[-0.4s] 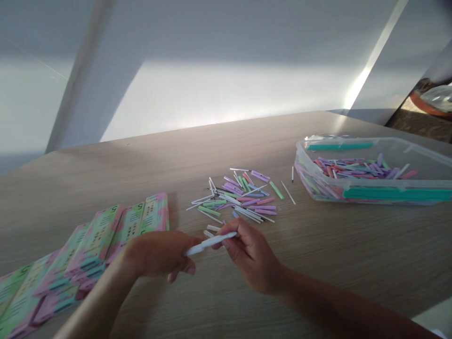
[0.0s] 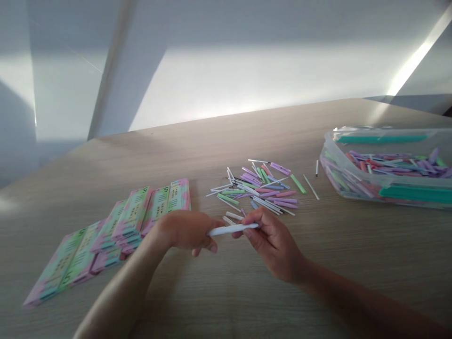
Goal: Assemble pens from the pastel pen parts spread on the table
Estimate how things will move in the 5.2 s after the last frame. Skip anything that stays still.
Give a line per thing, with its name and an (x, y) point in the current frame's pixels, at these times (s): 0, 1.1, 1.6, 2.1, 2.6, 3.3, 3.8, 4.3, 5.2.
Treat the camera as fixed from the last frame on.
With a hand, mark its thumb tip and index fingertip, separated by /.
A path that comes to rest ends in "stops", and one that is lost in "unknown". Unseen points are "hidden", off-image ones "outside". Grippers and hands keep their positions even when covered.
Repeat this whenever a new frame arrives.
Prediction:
white pen body with refill: (219, 231) (220, 233) (221, 234) (220, 235) (220, 236) (221, 237) (227, 241) (229, 239) (223, 231)
white tapered pen barrel: (243, 227) (242, 231) (240, 232) (239, 234) (240, 233) (233, 236) (235, 242) (235, 239) (241, 231)
left hand: (211, 250)/(227, 241) (214, 256)/(229, 243) (213, 255)/(228, 244) (214, 257)/(228, 243) (214, 255)/(228, 241) (214, 258)/(228, 243) (219, 263)/(227, 252) (226, 259)/(223, 256) (219, 244)/(231, 235)
right hand: (247, 231)/(246, 227) (244, 240)/(242, 234) (239, 241)/(238, 235) (239, 240)/(237, 237) (237, 239)/(239, 239) (236, 237)/(242, 244) (241, 248)/(234, 248) (238, 243)/(234, 246) (249, 239)/(242, 233)

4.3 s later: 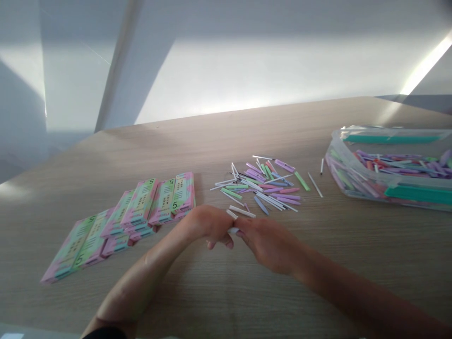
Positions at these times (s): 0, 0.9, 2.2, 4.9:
white pen body with refill: (232, 231) (226, 223) (253, 178) (227, 219)
white tapered pen barrel: (237, 230) (244, 223) (263, 208) hidden
left hand: (228, 249)/(225, 246) (222, 234)/(234, 227) (220, 228)/(234, 209) (222, 234)/(234, 221)
right hand: (241, 234)/(236, 237) (251, 230)/(245, 225) (258, 189)/(254, 194) (246, 225)/(242, 217)

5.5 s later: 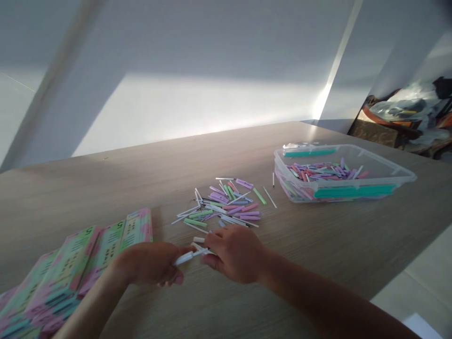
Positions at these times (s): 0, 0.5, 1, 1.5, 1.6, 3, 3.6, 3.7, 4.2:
white tapered pen barrel: hidden hidden (227, 229) (226, 230) (225, 227) (222, 239) (219, 241) stops
left hand: (170, 278)/(199, 261) (169, 278)/(196, 259) (167, 278)/(194, 258) (172, 283)/(189, 265) (172, 282)/(190, 264) (169, 286)/(194, 264) (167, 287)/(194, 266) (167, 287)/(194, 264) (166, 285)/(192, 267)
right hand: (203, 264)/(210, 249) (205, 257)/(205, 247) (227, 236)/(215, 216) (228, 233)/(216, 204) (225, 232)/(216, 203) (215, 249)/(213, 247) (212, 248)/(211, 248) (211, 250)/(212, 249) (210, 252)/(214, 249)

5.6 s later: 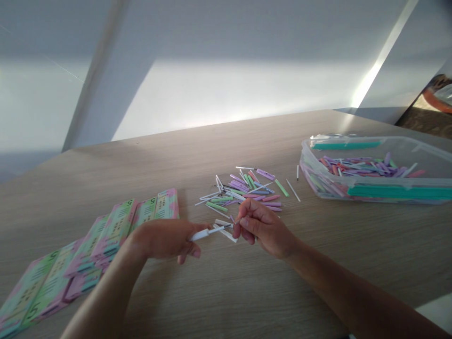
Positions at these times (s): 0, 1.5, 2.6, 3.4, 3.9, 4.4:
white tapered pen barrel: hidden (244, 225) (254, 224) stops
white tapered pen barrel: hidden hidden hidden hidden (263, 186) (249, 210)
left hand: (193, 252)/(217, 236) (193, 255)/(215, 245) (201, 251)/(215, 239) (193, 251)/(210, 244) (195, 252)/(213, 238) (198, 251)/(211, 243)
right hand: (241, 221)/(243, 220) (235, 232)/(234, 230) (281, 179)/(276, 174) unknown

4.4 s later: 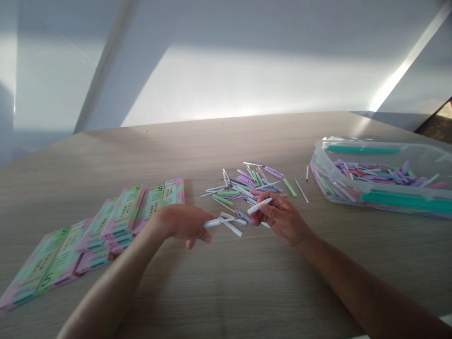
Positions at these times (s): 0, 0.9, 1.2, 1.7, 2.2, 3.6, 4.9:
white pen body with refill: (214, 222) (214, 222) (214, 222) (214, 222) (213, 222) (217, 229) (217, 233)
white tapered pen barrel: (259, 205) (257, 209) (258, 209) (279, 191) (266, 204) (243, 223) (239, 229)
left hand: (205, 240)/(216, 234) (205, 239)/(221, 230) (206, 240)/(220, 231) (207, 239)/(219, 231) (207, 239)/(217, 234) (208, 245)/(221, 238) (211, 253)/(221, 244)
right hand: (261, 206)/(261, 204) (259, 211)/(258, 208) (260, 211)/(259, 208) (283, 190)/(280, 191) (269, 203)/(267, 202) (243, 227)/(240, 224) (242, 234)/(240, 231)

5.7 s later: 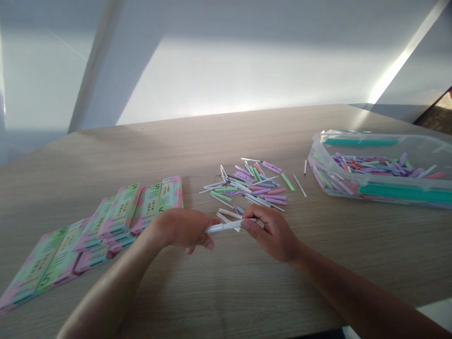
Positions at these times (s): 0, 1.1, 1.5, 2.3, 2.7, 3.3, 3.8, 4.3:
left hand: (208, 248)/(221, 237) (209, 251)/(220, 241) (208, 250)/(220, 242) (208, 252)/(220, 241) (208, 250)/(219, 242) (207, 251)/(218, 243) (206, 254)/(217, 245) (207, 252)/(219, 242)
right hand: (242, 223)/(245, 228) (237, 228)/(241, 234) (241, 233)/(239, 230) (237, 231)/(243, 239) (242, 234)/(239, 223) (242, 234)/(241, 229) (241, 235)/(240, 234) (238, 233)/(241, 234)

